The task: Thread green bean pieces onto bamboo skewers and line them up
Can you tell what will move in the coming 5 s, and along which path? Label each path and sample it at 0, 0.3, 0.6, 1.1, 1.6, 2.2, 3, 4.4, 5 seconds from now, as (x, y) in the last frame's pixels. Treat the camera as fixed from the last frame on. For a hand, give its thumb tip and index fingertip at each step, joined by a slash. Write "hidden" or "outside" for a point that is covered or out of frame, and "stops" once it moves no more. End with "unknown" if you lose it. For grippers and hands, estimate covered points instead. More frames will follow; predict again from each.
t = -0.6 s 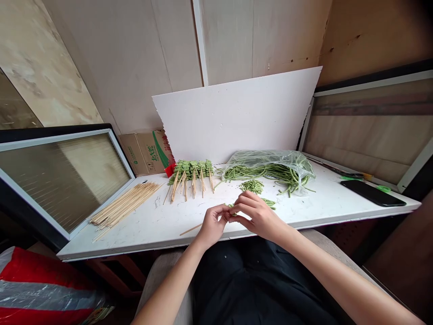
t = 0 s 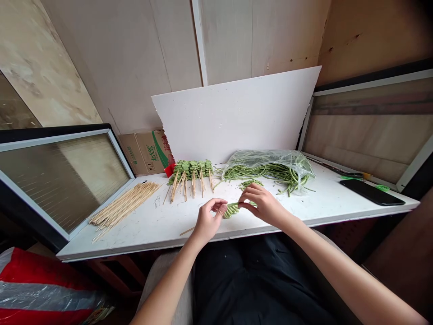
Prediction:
bamboo skewer with green bean pieces: (223, 213) (222, 213) (222, 212) (220, 202) (220, 202) (221, 202) (221, 204) (221, 203) (224, 201)
green bean piece: (236, 204) (241, 191) (244, 191) (248, 191) (244, 195) (244, 195) (244, 196) (243, 196) (246, 192)
left hand: (227, 204)/(228, 203) (217, 213)/(216, 210) (213, 219)/(211, 219) (205, 209)/(208, 209) (204, 210)/(209, 208) (206, 210)/(209, 209) (205, 211)/(209, 210) stops
right hand: (239, 205)/(238, 205) (248, 192)/(243, 191) (247, 193)/(245, 193) (250, 187)/(247, 190) (246, 194)/(242, 194) (246, 193)/(241, 195) (245, 194)/(242, 196) (245, 195)/(241, 197) (247, 192)/(246, 195)

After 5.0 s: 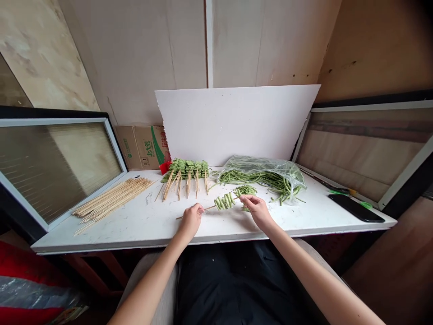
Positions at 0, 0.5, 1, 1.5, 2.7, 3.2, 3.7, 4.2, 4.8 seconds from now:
green bean piece: hidden hidden hidden hidden hidden (251, 206) (247, 198) (243, 200) (241, 202)
right hand: (241, 197)/(240, 199) (238, 197)/(236, 200) (237, 200)/(235, 203) (236, 200)/(234, 203) (251, 191)/(245, 193) (253, 210)/(254, 207) (249, 196)/(247, 198) (246, 198)/(241, 197) (244, 199)/(239, 199)

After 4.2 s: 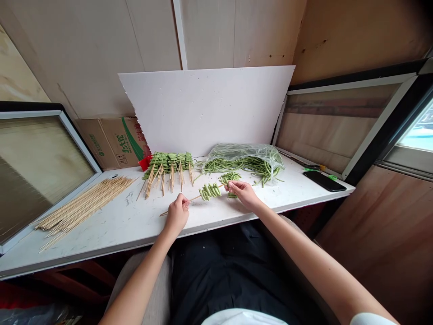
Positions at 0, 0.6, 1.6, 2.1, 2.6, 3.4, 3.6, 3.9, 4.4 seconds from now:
green bean piece: (227, 187) (225, 189) (226, 190) (225, 191) (220, 193) hidden hidden hidden hidden
right hand: (230, 184)/(226, 184) (228, 185)/(224, 186) (227, 189)/(226, 191) (226, 190)/(225, 191) (220, 192)/(222, 195) (232, 199)/(232, 195) (230, 195)/(231, 197) (229, 188)/(229, 188) (228, 186)/(226, 188)

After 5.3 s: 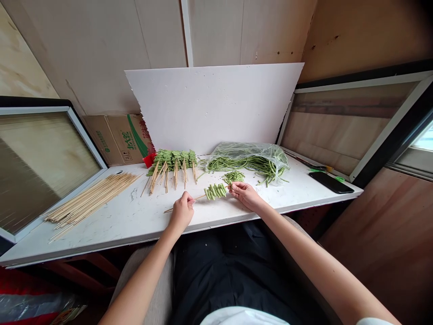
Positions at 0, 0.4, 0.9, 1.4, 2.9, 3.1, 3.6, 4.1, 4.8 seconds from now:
green bean piece: hidden hidden hidden hidden hidden (247, 194) (246, 192) (236, 188) (232, 190)
right hand: (233, 186)/(230, 187) (231, 190)/(234, 190) (229, 191)/(233, 192) (230, 187)/(228, 187) (245, 187)/(248, 189) (247, 200)/(250, 197) (247, 200)/(250, 196) (237, 188)/(236, 191) (233, 191)/(232, 191)

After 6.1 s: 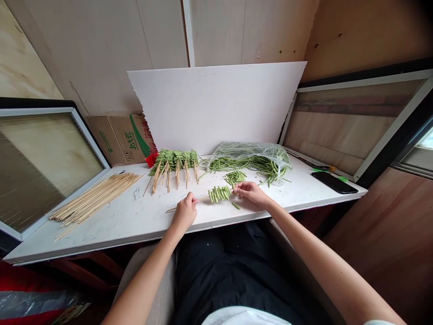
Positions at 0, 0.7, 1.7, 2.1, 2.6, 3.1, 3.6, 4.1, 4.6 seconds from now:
right hand: (235, 190)/(234, 191) (234, 190)/(234, 191) (235, 190)/(234, 190) (236, 190)/(235, 191) (234, 191)/(235, 191) (235, 186)/(234, 188) (233, 186)/(232, 189) (231, 188)/(232, 191) (236, 209)/(238, 205)

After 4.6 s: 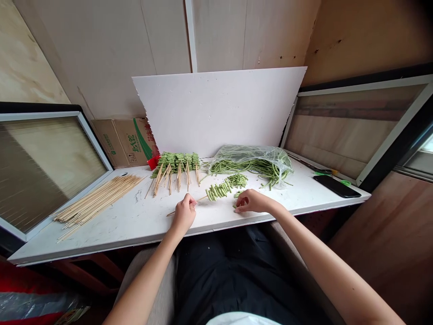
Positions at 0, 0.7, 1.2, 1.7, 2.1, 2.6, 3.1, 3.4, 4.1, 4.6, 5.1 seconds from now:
bamboo skewer with green bean pieces: (211, 194) (213, 196) (213, 199) (215, 200) (212, 194) (203, 188) (195, 180) (188, 177) (158, 172) (154, 171) (147, 170)
short green bean piece: (236, 210) (237, 185) (233, 189) (235, 191) hidden hidden hidden hidden hidden hidden hidden
left hand: (191, 204)/(194, 204) (194, 203)/(196, 205) (194, 205)/(197, 207) (197, 205)/(199, 208) (195, 203)/(197, 203) (190, 201)/(192, 198) (185, 194)/(183, 194) (185, 190)/(182, 189) (164, 187)/(161, 183) (155, 186)/(154, 185) (153, 188)/(150, 185)
right hand: (237, 212)/(239, 208) (238, 187)/(236, 188) (233, 192)/(233, 187) (234, 192)/(234, 188) (243, 181)/(241, 182) (243, 183)/(241, 185) stops

